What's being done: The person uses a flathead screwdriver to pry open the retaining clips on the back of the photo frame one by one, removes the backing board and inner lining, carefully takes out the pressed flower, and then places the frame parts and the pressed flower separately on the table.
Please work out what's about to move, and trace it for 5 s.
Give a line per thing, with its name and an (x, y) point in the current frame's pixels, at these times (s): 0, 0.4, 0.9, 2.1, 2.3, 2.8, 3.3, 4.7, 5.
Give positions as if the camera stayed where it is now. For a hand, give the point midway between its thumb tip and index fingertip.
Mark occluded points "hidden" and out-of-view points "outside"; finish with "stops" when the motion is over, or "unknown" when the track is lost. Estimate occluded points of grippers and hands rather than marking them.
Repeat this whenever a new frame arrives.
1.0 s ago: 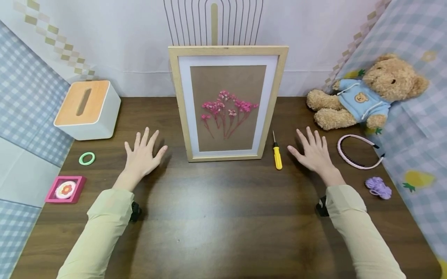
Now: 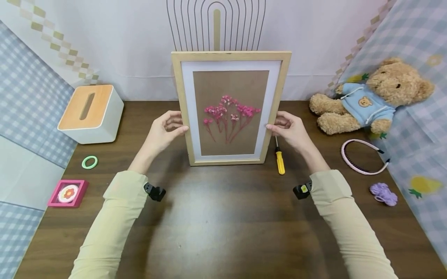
wooden photo frame: (229, 111) (230, 108) (230, 112) (228, 153) stops
yellow-handled flathead screwdriver: (279, 157) (279, 157) (279, 157) (279, 157) (279, 157) (279, 157) (279, 157) (284, 135) (266, 138)
left hand: (188, 122) (186, 120) (186, 121) (195, 149) stops
right hand: (269, 121) (271, 121) (271, 119) (265, 140) (263, 142) (263, 144) (275, 141) (284, 136) (268, 139)

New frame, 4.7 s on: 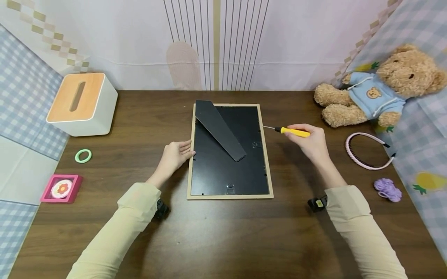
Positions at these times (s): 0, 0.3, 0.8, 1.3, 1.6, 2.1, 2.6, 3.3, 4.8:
yellow-handled flathead screwdriver: (288, 131) (269, 134) (227, 152) (218, 153) (221, 153) (218, 152) (217, 150) (218, 150) (208, 147)
right hand: (287, 130) (270, 134) (230, 152) (222, 152) (225, 153) (222, 151) (218, 148) (215, 151) (203, 149)

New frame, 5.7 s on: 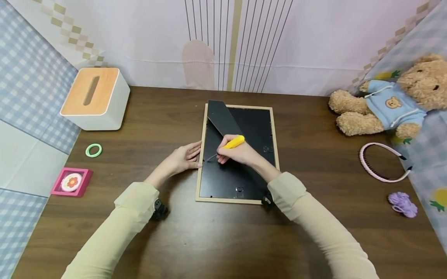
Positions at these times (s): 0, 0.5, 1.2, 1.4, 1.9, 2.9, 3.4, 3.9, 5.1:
wooden photo frame: (239, 152) (239, 151) (239, 151) (238, 151) (239, 151) (238, 151) (239, 151) (242, 159) (244, 166)
yellow-handled flathead screwdriver: (226, 147) (225, 150) (208, 148) (204, 149) (220, 140) (219, 142) (213, 143) (248, 125) (225, 129)
left hand: (204, 152) (204, 152) (204, 152) (204, 153) (204, 153) (204, 152) (204, 153) (206, 161) (212, 136)
right hand: (218, 153) (218, 152) (205, 149) (201, 148) (213, 145) (213, 145) (210, 144) (239, 125) (220, 130)

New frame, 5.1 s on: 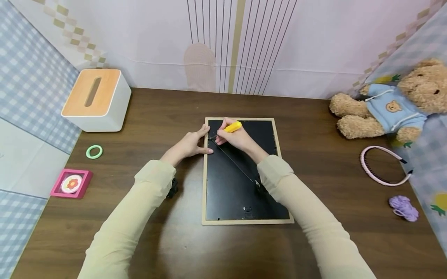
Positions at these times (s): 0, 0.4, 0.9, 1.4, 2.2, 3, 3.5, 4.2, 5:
wooden photo frame: (244, 168) (245, 168) (244, 168) (244, 167) (244, 166) (243, 166) (244, 166) (243, 167) (248, 182)
yellow-handled flathead screwdriver: (226, 131) (229, 128) (230, 128) (222, 127) (212, 125) (212, 124) (229, 119) (293, 141) (314, 133)
left hand: (213, 138) (213, 138) (213, 138) (213, 137) (214, 140) (213, 142) (214, 138) (221, 125) (198, 178)
right hand: (221, 132) (222, 131) (224, 130) (217, 128) (207, 127) (207, 127) (223, 122) (284, 138) (305, 128)

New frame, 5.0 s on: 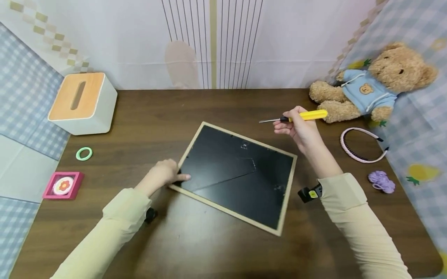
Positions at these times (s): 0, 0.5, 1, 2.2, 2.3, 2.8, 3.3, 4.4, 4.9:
wooden photo frame: (236, 174) (237, 176) (238, 158) (237, 143) stops
yellow-handled flathead screwdriver: (295, 118) (277, 120) (262, 117) (212, 137) (213, 136) (210, 137) (196, 134) (186, 135) (237, 118)
left hand: (184, 174) (186, 167) (188, 158) (190, 149) stops
right hand: (286, 114) (269, 118) (254, 116) (206, 137) (206, 137) (203, 137) (192, 136) (184, 135) (229, 118)

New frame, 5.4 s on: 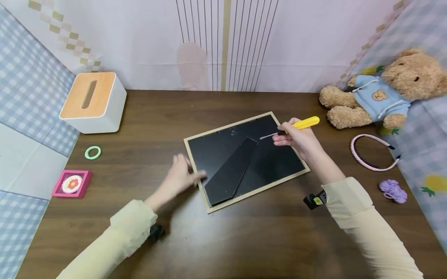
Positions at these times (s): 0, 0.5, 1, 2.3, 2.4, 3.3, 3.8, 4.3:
wooden photo frame: (244, 152) (243, 158) (236, 138) (236, 144) stops
yellow-handled flathead screwdriver: (291, 128) (281, 135) (285, 129) (228, 147) (228, 146) (218, 144) (206, 144) (222, 135)
right hand: (280, 126) (272, 133) (275, 128) (221, 147) (221, 147) (212, 146) (202, 146) (215, 138)

